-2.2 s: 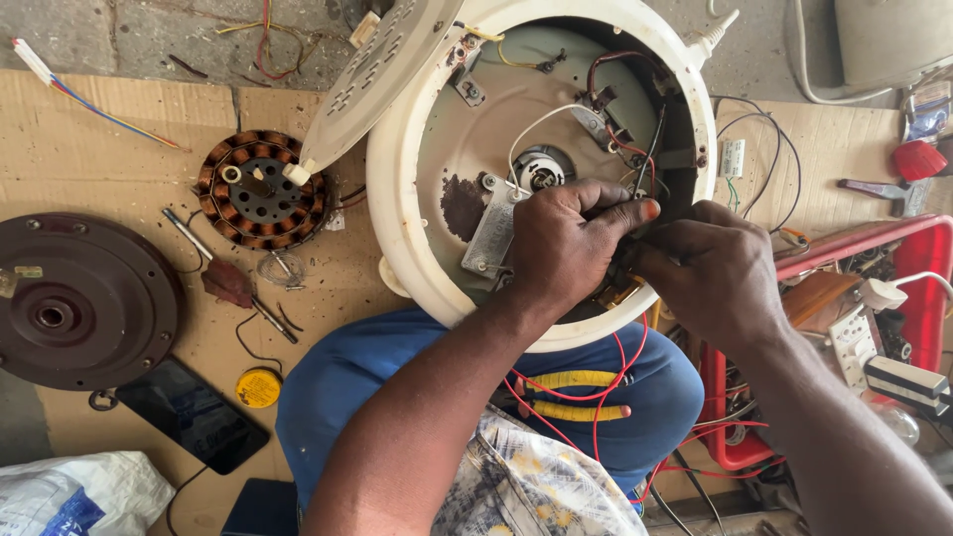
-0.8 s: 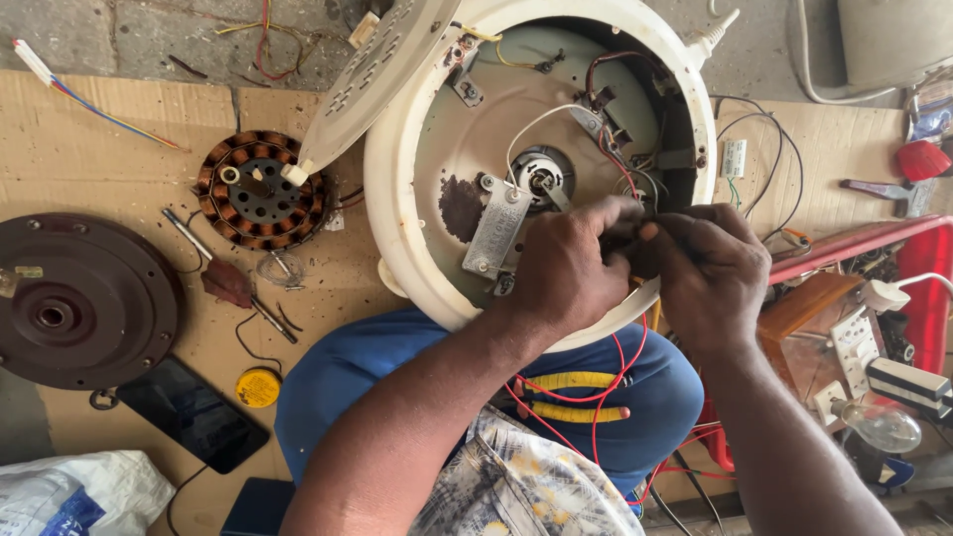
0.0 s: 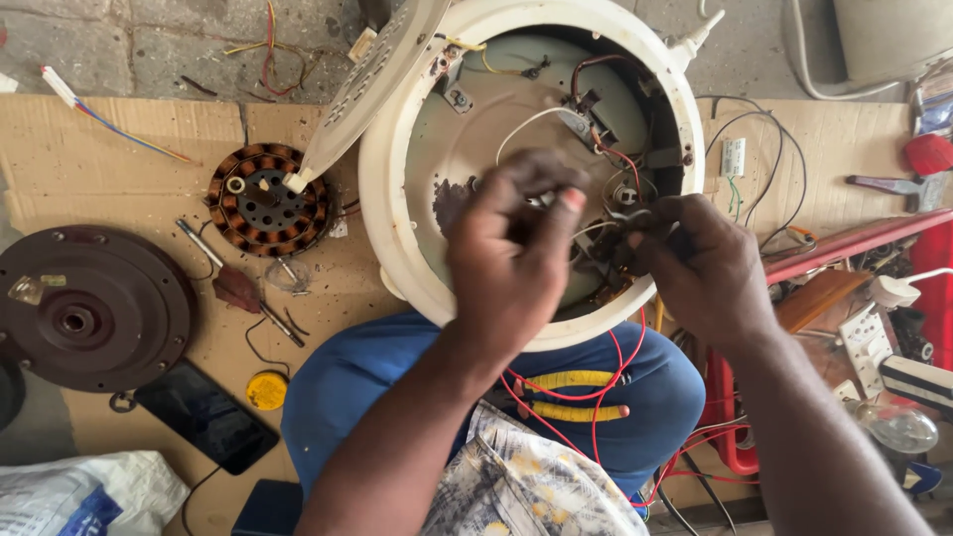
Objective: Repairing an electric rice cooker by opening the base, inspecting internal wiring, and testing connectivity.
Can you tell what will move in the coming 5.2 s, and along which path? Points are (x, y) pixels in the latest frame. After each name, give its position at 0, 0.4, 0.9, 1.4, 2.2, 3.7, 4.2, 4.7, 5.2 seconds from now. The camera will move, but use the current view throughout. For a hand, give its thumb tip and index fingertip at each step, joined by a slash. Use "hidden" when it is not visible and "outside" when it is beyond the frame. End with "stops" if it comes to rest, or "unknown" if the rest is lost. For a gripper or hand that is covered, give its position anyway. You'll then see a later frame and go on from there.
thin metal screwdriver: (640, 220) (645, 224) (654, 239) (660, 242) (666, 241) (650, 236) (640, 224) (658, 218) (662, 215)
left hand: (573, 202)/(565, 172) (616, 346)/(615, 316) (596, 344)/(602, 313) (600, 343)/(605, 311) (597, 339)/(602, 311) stops
right hand: (642, 239)/(650, 221) (641, 239)/(649, 217) (654, 248)/(648, 232) (651, 245)/(643, 233) (654, 241)/(652, 228) (640, 240)/(632, 231) (635, 230)/(627, 219) (639, 226)/(642, 219) (635, 224)/(639, 214)

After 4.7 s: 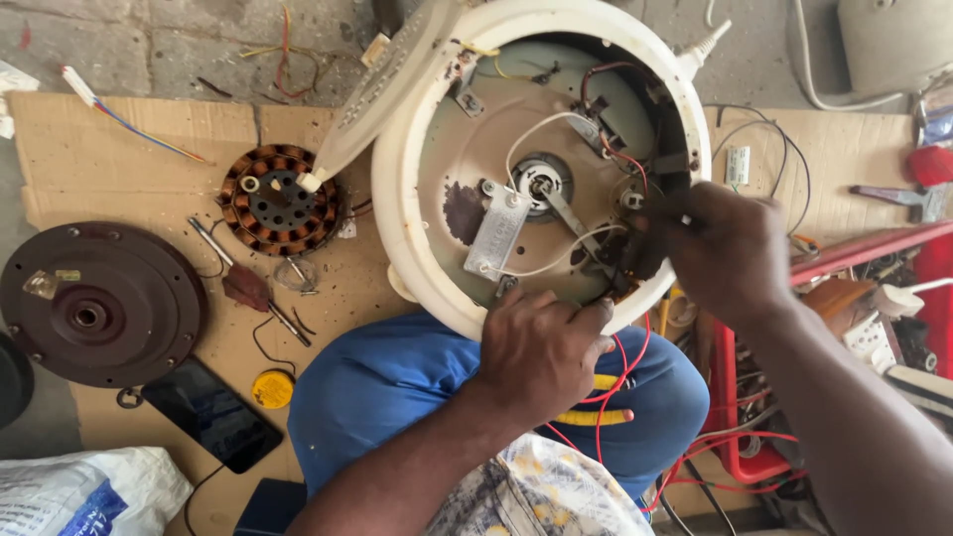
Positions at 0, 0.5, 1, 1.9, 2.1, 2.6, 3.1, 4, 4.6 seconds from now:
left hand: (607, 342)/(606, 310) (605, 345)/(607, 310) (606, 344)/(607, 312) (607, 345)/(605, 312) (605, 345)/(607, 311) (602, 348)/(604, 298) (594, 354)/(574, 228) (597, 355)/(577, 236) (591, 353)/(563, 228)
right hand: (651, 229)/(654, 221) (647, 226)/(651, 216) (651, 226)/(658, 216) (648, 249)/(658, 233) (655, 237)/(657, 217) (835, 197)/(867, 161) (693, 301)/(683, 280) (648, 309)/(649, 301) (647, 309)/(645, 299)

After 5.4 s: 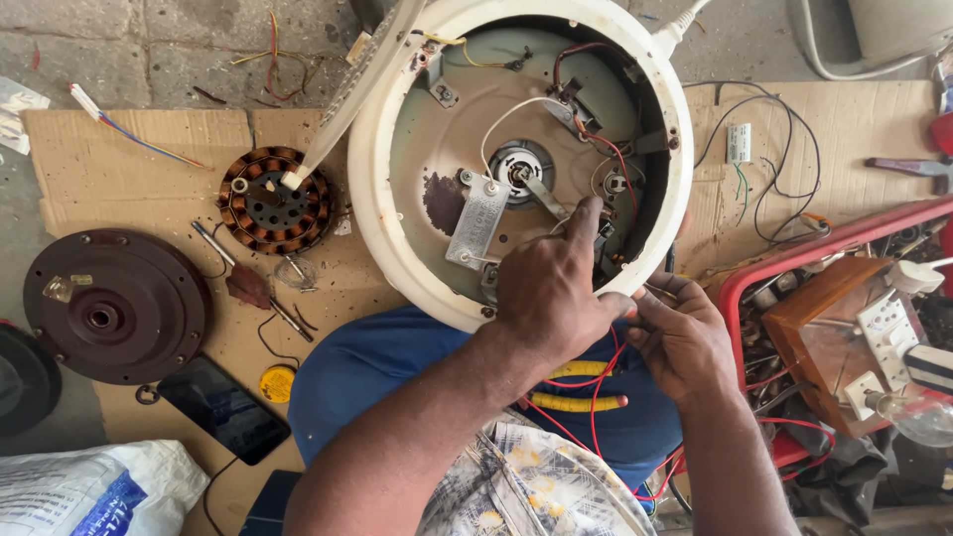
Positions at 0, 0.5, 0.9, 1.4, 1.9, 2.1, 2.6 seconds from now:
white electric rice cooker: (521, 164) (532, 168) (537, 166) (548, 159) (586, 126) (602, 130) (576, 126)
left hand: (631, 307)/(587, 197) (616, 326)/(602, 221) (459, 219)/(410, 157) (400, 266)/(310, 200) (413, 316)/(364, 253) (398, 328)/(354, 271) (358, 263)/(367, 257)
right hand: (645, 286)/(646, 274) (654, 316)/(650, 299) (592, 306)/(681, 251) (610, 280)/(710, 205) (677, 221)/(731, 116) (704, 201)/(750, 88) (610, 256)/(700, 208)

